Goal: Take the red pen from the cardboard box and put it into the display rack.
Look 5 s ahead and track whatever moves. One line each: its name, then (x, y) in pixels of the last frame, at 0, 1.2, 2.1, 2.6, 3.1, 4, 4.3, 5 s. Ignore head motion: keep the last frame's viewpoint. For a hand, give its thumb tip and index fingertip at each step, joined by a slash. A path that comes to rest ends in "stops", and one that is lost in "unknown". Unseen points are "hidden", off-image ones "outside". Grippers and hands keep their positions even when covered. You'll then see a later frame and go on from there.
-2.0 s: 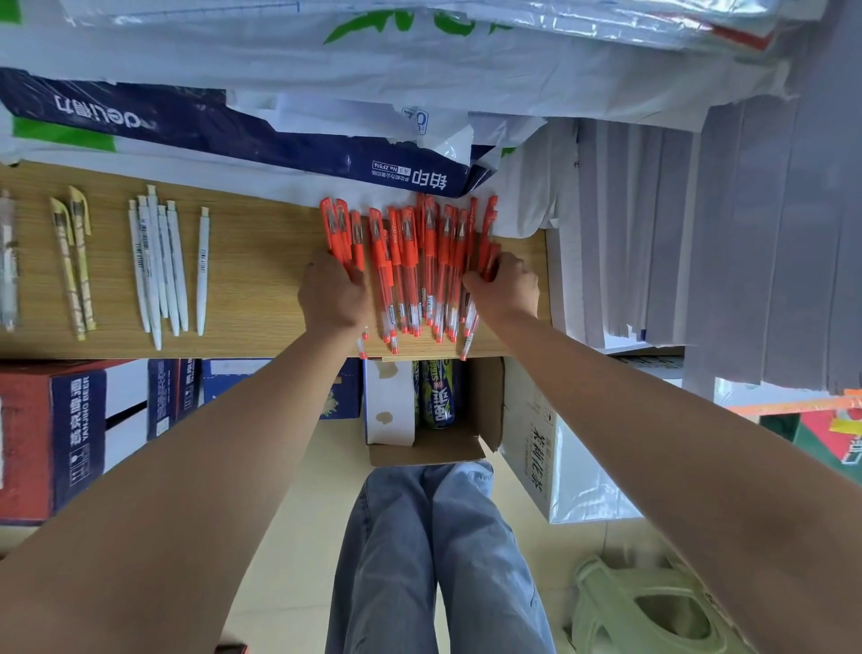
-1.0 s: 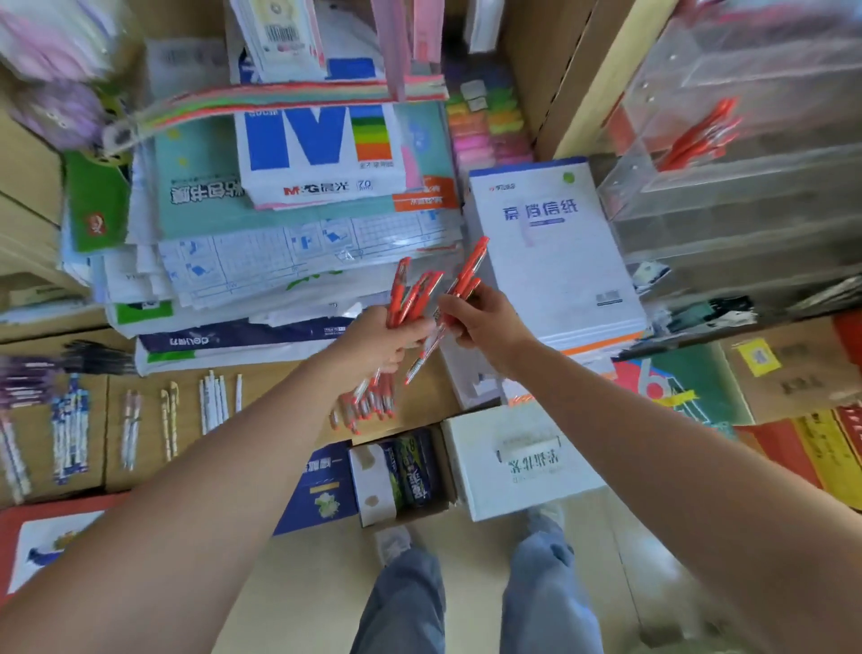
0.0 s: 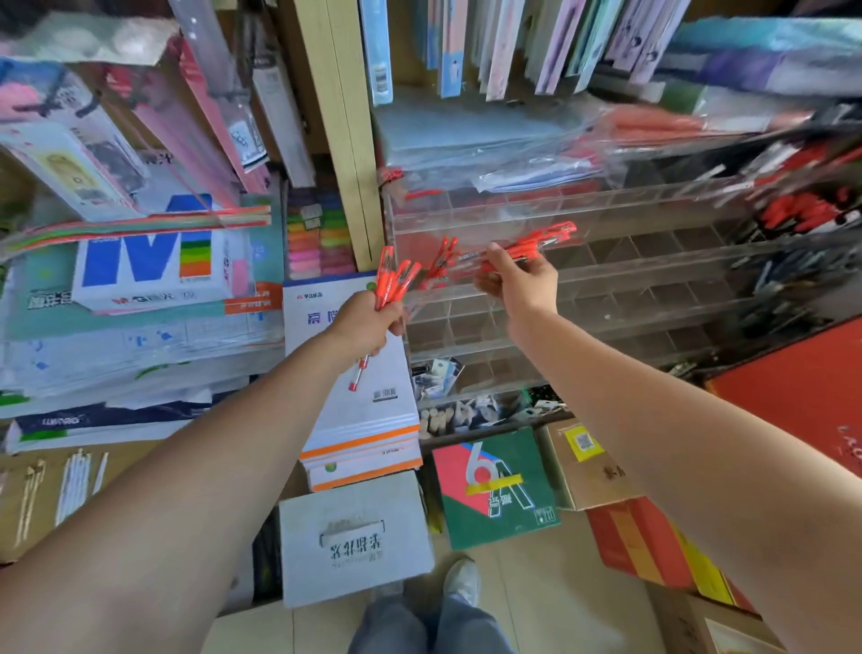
bunch of red pens: (384, 303) (363, 290) (381, 297) (435, 318) (510, 255) (468, 250) (450, 251) (434, 258)
bunch of red pens: (512, 253) (441, 263) (438, 266) (438, 266) (438, 266) hidden hidden hidden
left hand: (396, 301)/(403, 315) (375, 289)/(379, 296) (400, 299)/(398, 308) (425, 346)/(418, 349) (418, 308)/(407, 298) (424, 282)/(393, 266) (429, 278)/(405, 259) (432, 277)/(406, 257)
right hand: (489, 249)/(493, 256) (413, 287)/(454, 256) (423, 267)/(433, 279) (444, 288)/(461, 291) (493, 252)/(498, 254) (441, 260)/(463, 250) (448, 263)/(453, 258) (440, 246)/(448, 247)

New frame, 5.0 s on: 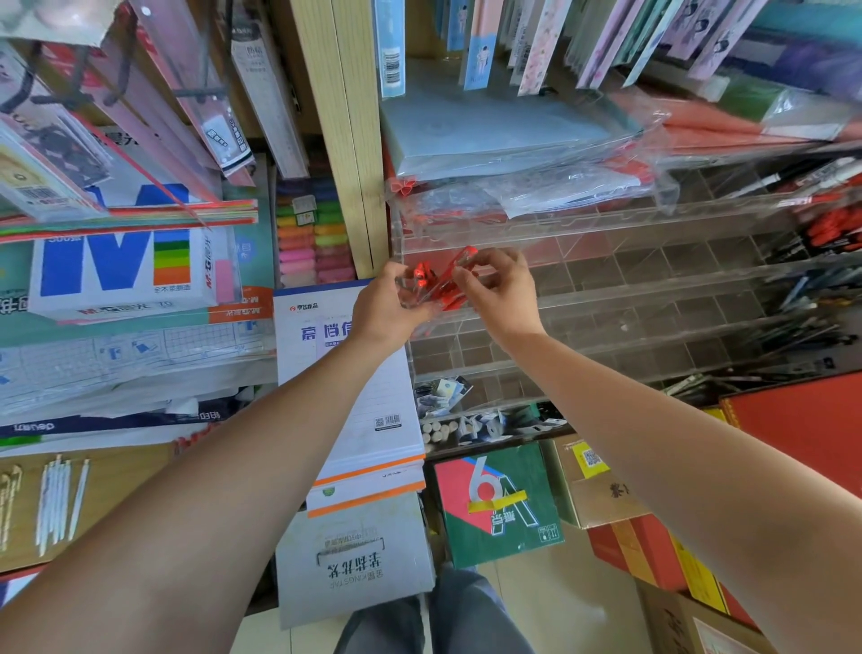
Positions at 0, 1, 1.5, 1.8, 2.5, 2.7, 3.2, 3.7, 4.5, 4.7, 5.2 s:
bunch of red pens: hidden hidden hidden hidden (144, 480) (144, 480) (174, 471) (164, 467) (61, 456) (55, 432) (354, 368)
bunch of red pens: hidden hidden hidden hidden (211, 462) (211, 462) (236, 457) (238, 456) (165, 435) (184, 406) (434, 330)
left hand: (445, 302)/(415, 275) (433, 265)/(415, 283) (409, 292)/(389, 290) (321, 352)/(323, 356) (135, 499)/(140, 498) (160, 488)/(151, 481) (204, 470)/(184, 477) (178, 468)/(179, 473) (122, 447)/(109, 454) (140, 421)/(116, 435) (387, 373)/(387, 372)
right hand: (455, 268)/(463, 269) (461, 282)/(468, 265) (469, 292)/(475, 288) (338, 348)/(339, 361) (182, 483)/(186, 486) (210, 471)/(227, 467) (210, 461)/(247, 449) (226, 459)/(233, 462) (139, 436)/(146, 437) (164, 404)/(154, 414) (403, 336)/(402, 342)

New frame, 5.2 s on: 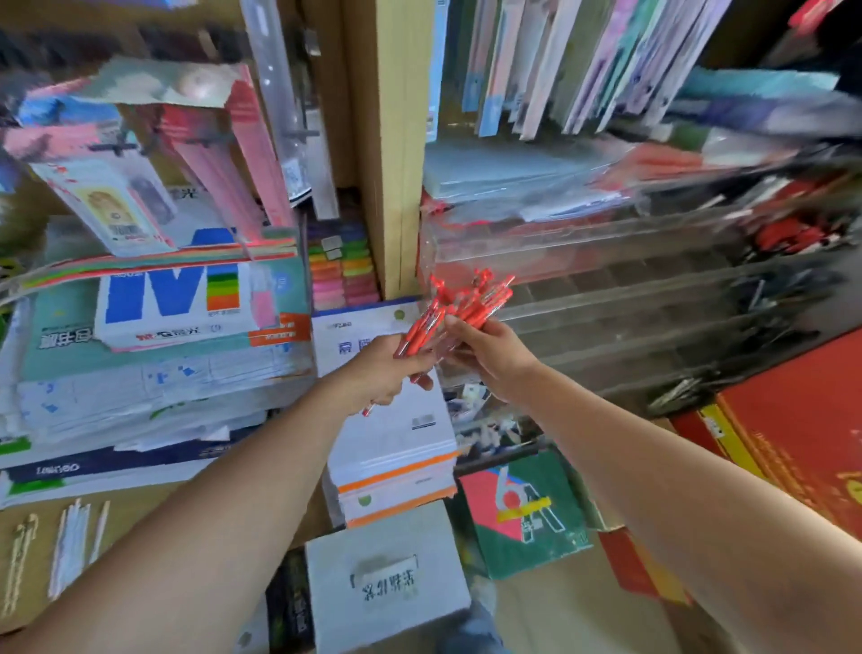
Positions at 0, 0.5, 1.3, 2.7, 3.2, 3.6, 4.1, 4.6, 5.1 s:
bunch of red pens: (415, 340) (474, 290) (489, 299) (507, 275) (468, 293) hidden hidden hidden hidden
bunch of red pens: (471, 316) (573, 264) (526, 284) (533, 277) (504, 286) hidden hidden hidden hidden
bunch of red pens: hidden hidden hidden hidden hidden (168, 505) (211, 504) (217, 499) (209, 493)
bunch of red pens: hidden hidden hidden hidden hidden (181, 501) (240, 492) (254, 487) (266, 486)
left hand: (435, 353)/(433, 355) (471, 308)/(474, 316) (478, 317)/(485, 325) (491, 295)/(498, 294) (326, 368)/(319, 384) (167, 512)/(167, 525) (213, 509)/(202, 511) (228, 507)/(207, 503) (210, 503)/(198, 502)
right hand: (446, 322)/(446, 327) (552, 260)/(557, 268) (537, 289)/(543, 296) (544, 279)/(555, 266) (336, 352)/(333, 357) (201, 498)/(208, 496) (231, 494)/(258, 492) (241, 489)/(266, 482) (258, 495)/(271, 486)

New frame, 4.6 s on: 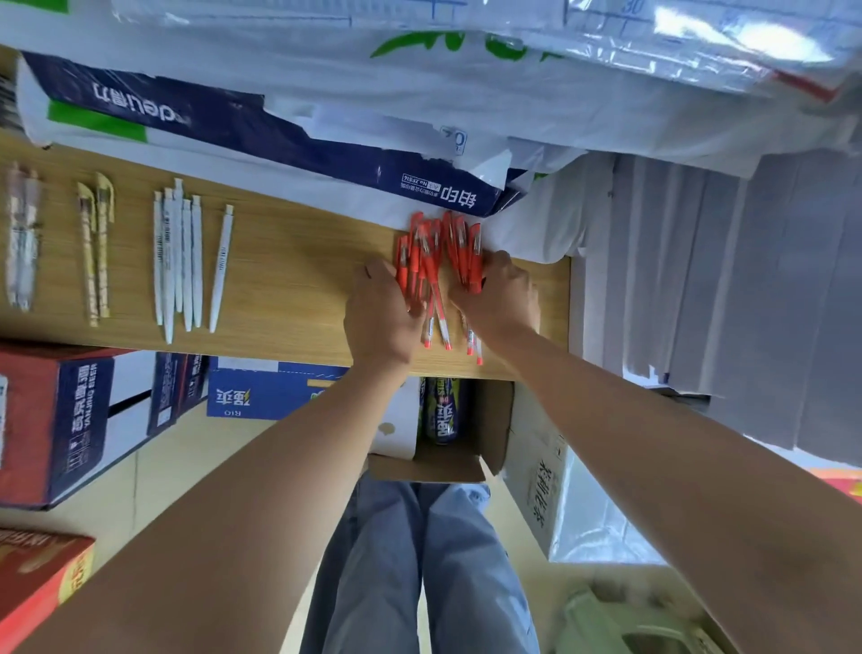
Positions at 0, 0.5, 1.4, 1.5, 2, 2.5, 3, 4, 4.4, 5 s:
bunch of red pens: (409, 276) (393, 259) (437, 278) (440, 276) (740, 229) hidden hidden hidden hidden hidden
bunch of red pens: (467, 281) (485, 286) (514, 302) (518, 304) outside hidden hidden hidden hidden hidden
left hand: (425, 296)/(391, 276) (395, 277)/(373, 266) (446, 294)/(438, 318) (454, 292)/(452, 314) (795, 281)/(766, 334) unknown
right hand: (447, 274)/(481, 276) (469, 294)/(489, 287) (493, 294)/(496, 305) (496, 293)/(499, 305) outside unknown

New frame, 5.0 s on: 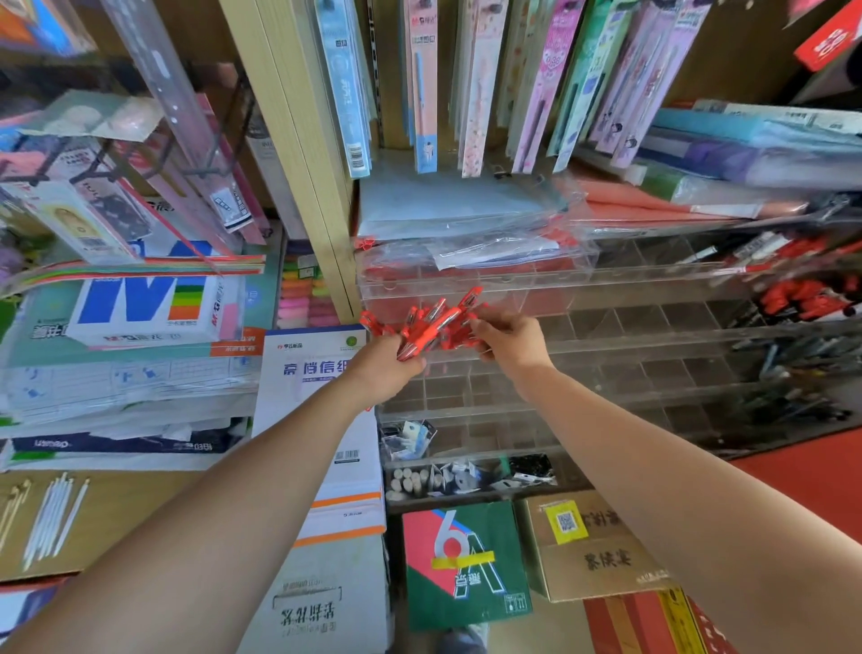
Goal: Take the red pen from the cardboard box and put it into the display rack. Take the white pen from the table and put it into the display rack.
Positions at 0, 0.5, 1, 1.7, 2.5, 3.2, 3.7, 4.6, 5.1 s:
bunch of red pens: (423, 334) (495, 358) (550, 338) (547, 308) (525, 322) (474, 317) (455, 317) (455, 320) (443, 335)
left hand: (426, 359)/(417, 365) (489, 382)/(481, 382) (505, 378)/(493, 364) (463, 338)/(460, 309) (465, 334)/(463, 288) (438, 335)/(434, 312) (438, 335)/(429, 321) (410, 333)/(413, 317) (275, 388)/(277, 384)
right hand: (473, 321)/(471, 316) (483, 342)/(491, 346) (536, 327)/(544, 332) (526, 302)/(530, 309) (504, 333)/(516, 320) (479, 301)/(484, 295) (464, 303)/(472, 305) (452, 332)/(450, 325) (307, 384)/(296, 379)

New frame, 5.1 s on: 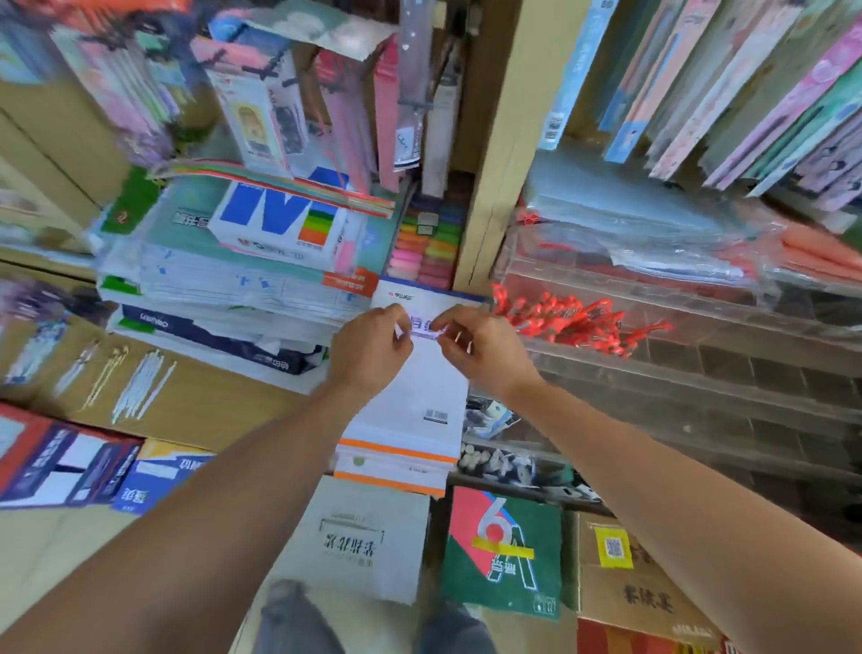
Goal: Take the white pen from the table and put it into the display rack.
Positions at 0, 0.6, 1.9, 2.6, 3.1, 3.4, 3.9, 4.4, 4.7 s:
bunch of white pens: (135, 386) (135, 386) (145, 371) (153, 368) (157, 365) (148, 360) (177, 371) (400, 371) (498, 365)
bunch of white pens: (151, 388) (151, 388) (161, 387) (179, 378) (190, 385) (175, 375) (205, 395) (484, 418) (580, 409)
left hand: (406, 333)/(406, 329) (129, 405)/(140, 391) (138, 387)/(121, 373) (145, 381)/(137, 378) (153, 376)/(156, 382) (146, 368)/(147, 379) (183, 376)/(179, 387) (408, 384)/(396, 397) (501, 381)/(497, 384)
right hand: (444, 338)/(434, 330) (174, 405)/(186, 388) (147, 388)/(179, 371) (181, 388)/(190, 376) (184, 375)/(183, 388) (174, 358)/(165, 372) (202, 386)/(203, 396) (475, 403)/(468, 417) (576, 394)/(571, 407)

